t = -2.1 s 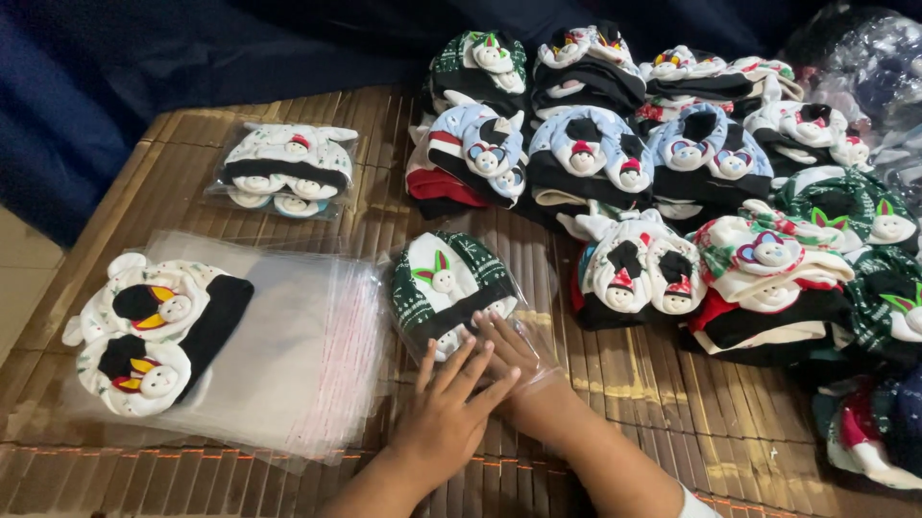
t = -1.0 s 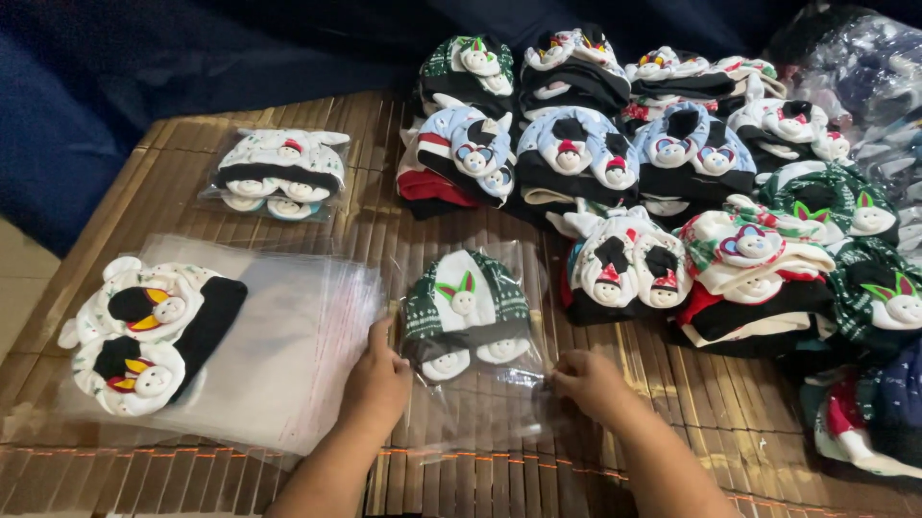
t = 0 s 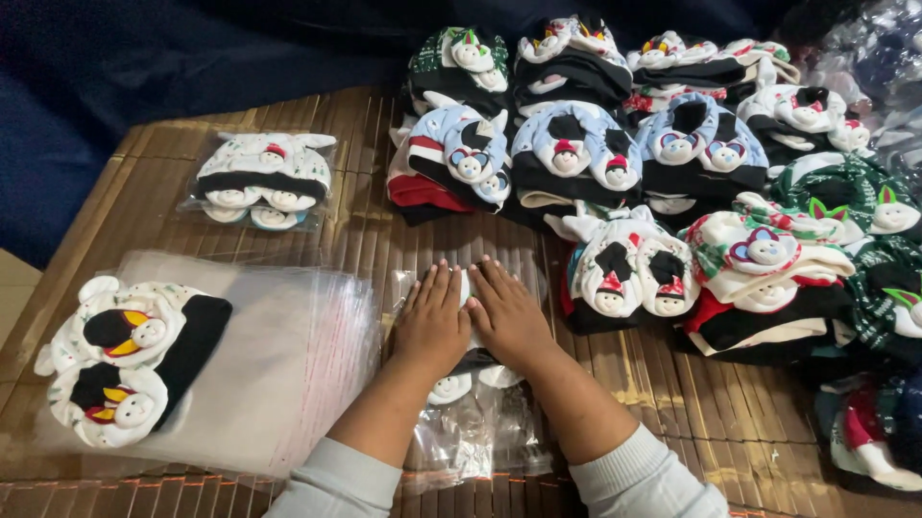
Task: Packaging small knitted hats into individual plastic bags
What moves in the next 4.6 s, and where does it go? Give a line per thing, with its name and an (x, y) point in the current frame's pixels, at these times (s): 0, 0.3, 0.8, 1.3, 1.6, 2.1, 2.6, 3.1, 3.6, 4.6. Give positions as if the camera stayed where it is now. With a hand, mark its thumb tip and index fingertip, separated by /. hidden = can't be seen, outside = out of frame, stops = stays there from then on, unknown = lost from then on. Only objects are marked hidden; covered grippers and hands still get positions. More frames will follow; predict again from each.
green and white hat set in clear bag: (464, 324) (465, 329) (467, 325) (467, 333) (467, 334) (468, 333) (470, 329) (478, 326) stops
left hand: (461, 312)/(456, 268) (462, 309)/(448, 267) (431, 286)/(443, 263) (397, 402)/(380, 365) (400, 408)/(391, 377) (400, 413)/(395, 390) (400, 406)/(390, 371) (396, 385)/(396, 360) (400, 422)/(428, 405) (470, 314)/(472, 283)
right hand: (470, 302)/(472, 268) (471, 300)/(476, 265) (499, 289)/(504, 264) (545, 388)/(547, 386) (550, 398)/(551, 394) (551, 395)/(551, 395) (556, 387)/(554, 383) (566, 372)/(567, 365) (566, 400)/(564, 395) (499, 302)/(508, 282)

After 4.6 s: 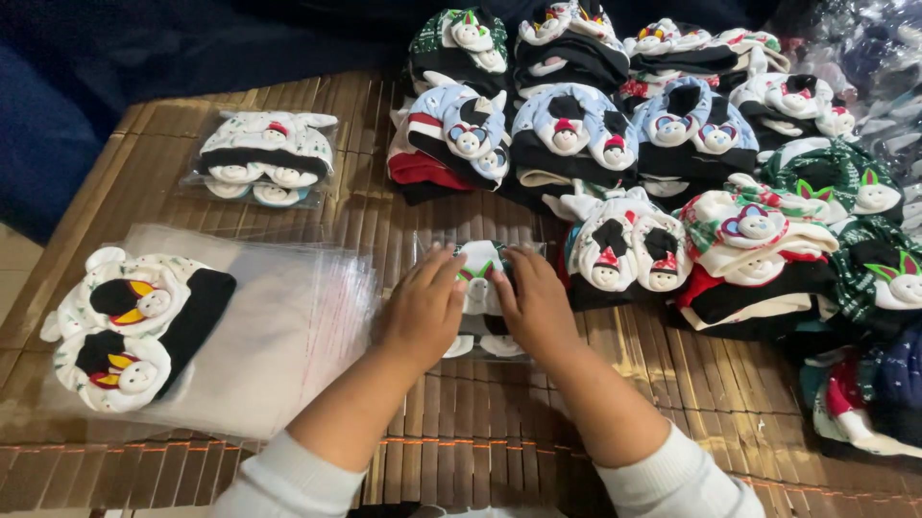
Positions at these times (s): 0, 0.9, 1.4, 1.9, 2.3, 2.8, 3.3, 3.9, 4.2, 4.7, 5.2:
green and white hat set in clear bag: (480, 296) (476, 294) (474, 294) (470, 296) (464, 299) (464, 311) (467, 328) (405, 285) (286, 168) (266, 141) (264, 140)
left hand: (465, 286)/(466, 257) (477, 272)/(466, 246) (475, 276)/(465, 247) (415, 246)/(422, 225) (370, 299)/(364, 290) (387, 322)/(427, 348) (422, 344)/(420, 328) (350, 300)/(345, 255) (216, 180)/(207, 144) (211, 144)/(200, 120) (310, 140)/(276, 107)
right hand: (493, 274)/(501, 255) (478, 278)/(482, 247) (479, 282)/(482, 249) (488, 285)/(492, 246) (457, 367)/(446, 315) (472, 365)/(464, 322) (478, 411)/(458, 365) (501, 376)/(499, 332) (494, 384)/(497, 335) stops

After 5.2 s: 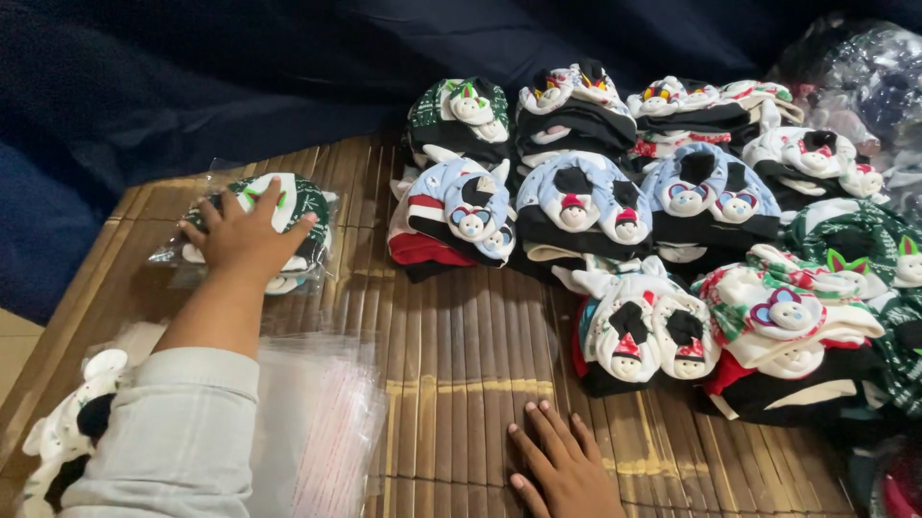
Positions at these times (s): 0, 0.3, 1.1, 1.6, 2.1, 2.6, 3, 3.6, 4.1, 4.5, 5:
light blue hat with ears and red stripe: (447, 203) (447, 203) (475, 196) (467, 197) (461, 195) (473, 226) (497, 374) (494, 385) (501, 393) (501, 393) (487, 390)
light blue baby bootie: (473, 206) (473, 206) (473, 206) (473, 206) (488, 210) (490, 265) (501, 415) (489, 434) (401, 401) (396, 419) (396, 419)
light blue baby bootie: (497, 240) (497, 240) (497, 240) (497, 240) (518, 232) (540, 268) (547, 399) (529, 418) (612, 392) (580, 406) (575, 407)
left hand: (312, 216)/(277, 182) (309, 225)/(272, 196) (481, 195)/(422, 191) (477, 216)/(425, 195) (477, 207)/(417, 185) (496, 263)/(421, 227) (480, 431)/(437, 396) (481, 460)/(488, 403) (425, 444)/(414, 385) (493, 460)/(501, 412) (474, 440)/(477, 412)
right hand: (512, 477)/(515, 426) (516, 482)/(517, 426) (520, 486)/(525, 430) (504, 336)/(506, 328) (524, 207)/(522, 224) (528, 262)/(550, 239) (539, 417)/(557, 375) (518, 459)/(511, 411) (623, 421)/(619, 388) (575, 455)/(579, 414) (576, 460)/(574, 420)

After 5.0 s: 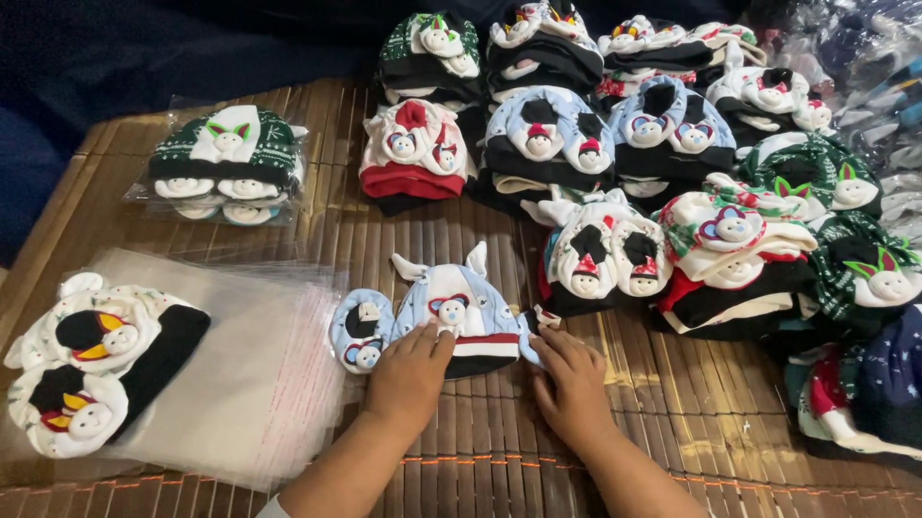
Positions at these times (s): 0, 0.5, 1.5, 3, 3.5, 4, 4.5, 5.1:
light blue hat with ears and red stripe: (454, 317) (453, 312) (468, 309) (475, 308) (473, 302) (483, 298) (475, 294) (467, 295)
light blue baby bootie: (362, 331) (362, 331) (362, 331) (362, 331) (350, 323) (392, 292) (447, 331) (440, 355)
light blue baby bootie: (536, 332) (519, 337) (501, 350) (504, 357) (493, 351) stops
left hand: (441, 360)/(444, 336) (442, 331)/(440, 319) (461, 337)/(464, 329) (459, 333)/(466, 320) (461, 334)/(463, 311) (455, 342)/(451, 343) (428, 334)/(429, 309) (427, 327)/(428, 309)
right hand: (535, 376)/(532, 338) (523, 370)/(529, 331) (481, 396)/(471, 365) (524, 362)/(510, 343) (347, 391)/(337, 325) (423, 306)/(410, 258) (450, 373)/(438, 341) (445, 383)/(435, 340)

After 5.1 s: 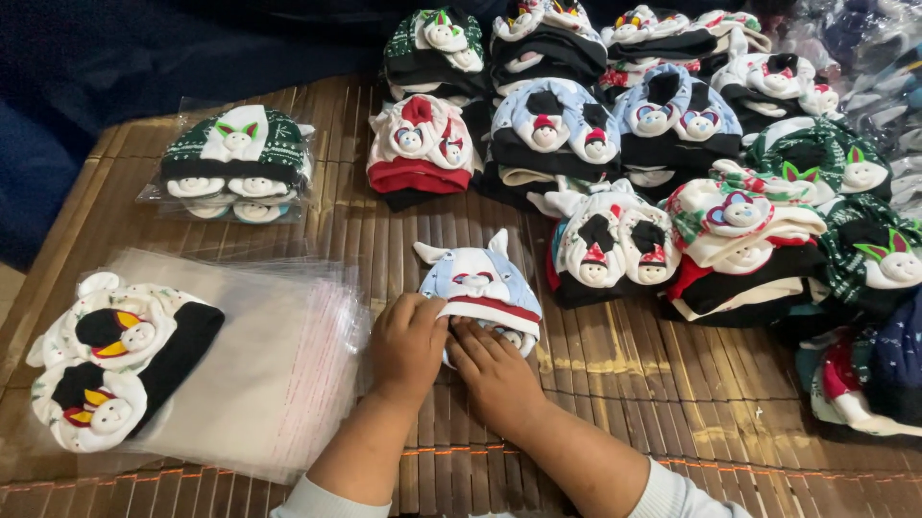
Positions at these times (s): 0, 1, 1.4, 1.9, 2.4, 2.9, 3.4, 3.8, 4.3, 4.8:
left hand: (441, 319)/(442, 302) (427, 337)/(409, 318) (412, 333)/(411, 321) (417, 330)/(416, 322) (422, 331)/(417, 327) (432, 344)/(423, 326) (465, 337)/(474, 287) (469, 345)/(474, 301) (391, 351)/(377, 299) (276, 381)/(255, 364)
right hand: (459, 374)/(449, 332) (532, 342)/(537, 312) (535, 326)/(542, 324) (538, 328)/(540, 323) (533, 326)/(535, 318) (538, 333)/(539, 318) (519, 345)/(521, 342) (498, 355)/(501, 310) (488, 334)/(476, 300) (381, 348)/(372, 312)

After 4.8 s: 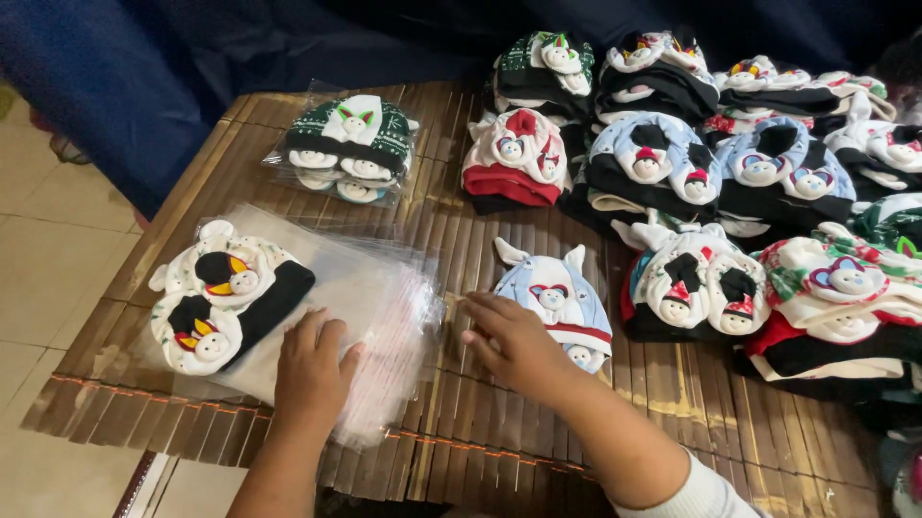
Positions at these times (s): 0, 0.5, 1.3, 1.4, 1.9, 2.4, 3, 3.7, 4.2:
light blue baby bootie: (582, 357) (582, 357) (582, 357) (582, 357) (582, 357) (582, 357) (582, 357) (572, 356) (560, 360)
empty clear plastic bag: (329, 319) (331, 321) (341, 327) (377, 331) (494, 343) (473, 337) (460, 357) (393, 352) (404, 354)
left hand: (355, 351)/(342, 332) (354, 351)/(350, 341) (324, 322)/(322, 291) (324, 325)/(321, 292) (406, 323)/(374, 298) (402, 346)/(368, 283) (418, 343)/(372, 295) (326, 349)/(317, 307) (342, 342)/(333, 303)
right hand: (467, 339)/(463, 303) (363, 329)/(346, 300) (441, 326)/(440, 316) (483, 321)/(479, 310) (566, 364)/(556, 342) (509, 421)/(493, 386) (526, 411)/(511, 364) (592, 333)/(622, 321) (574, 326)/(599, 330)

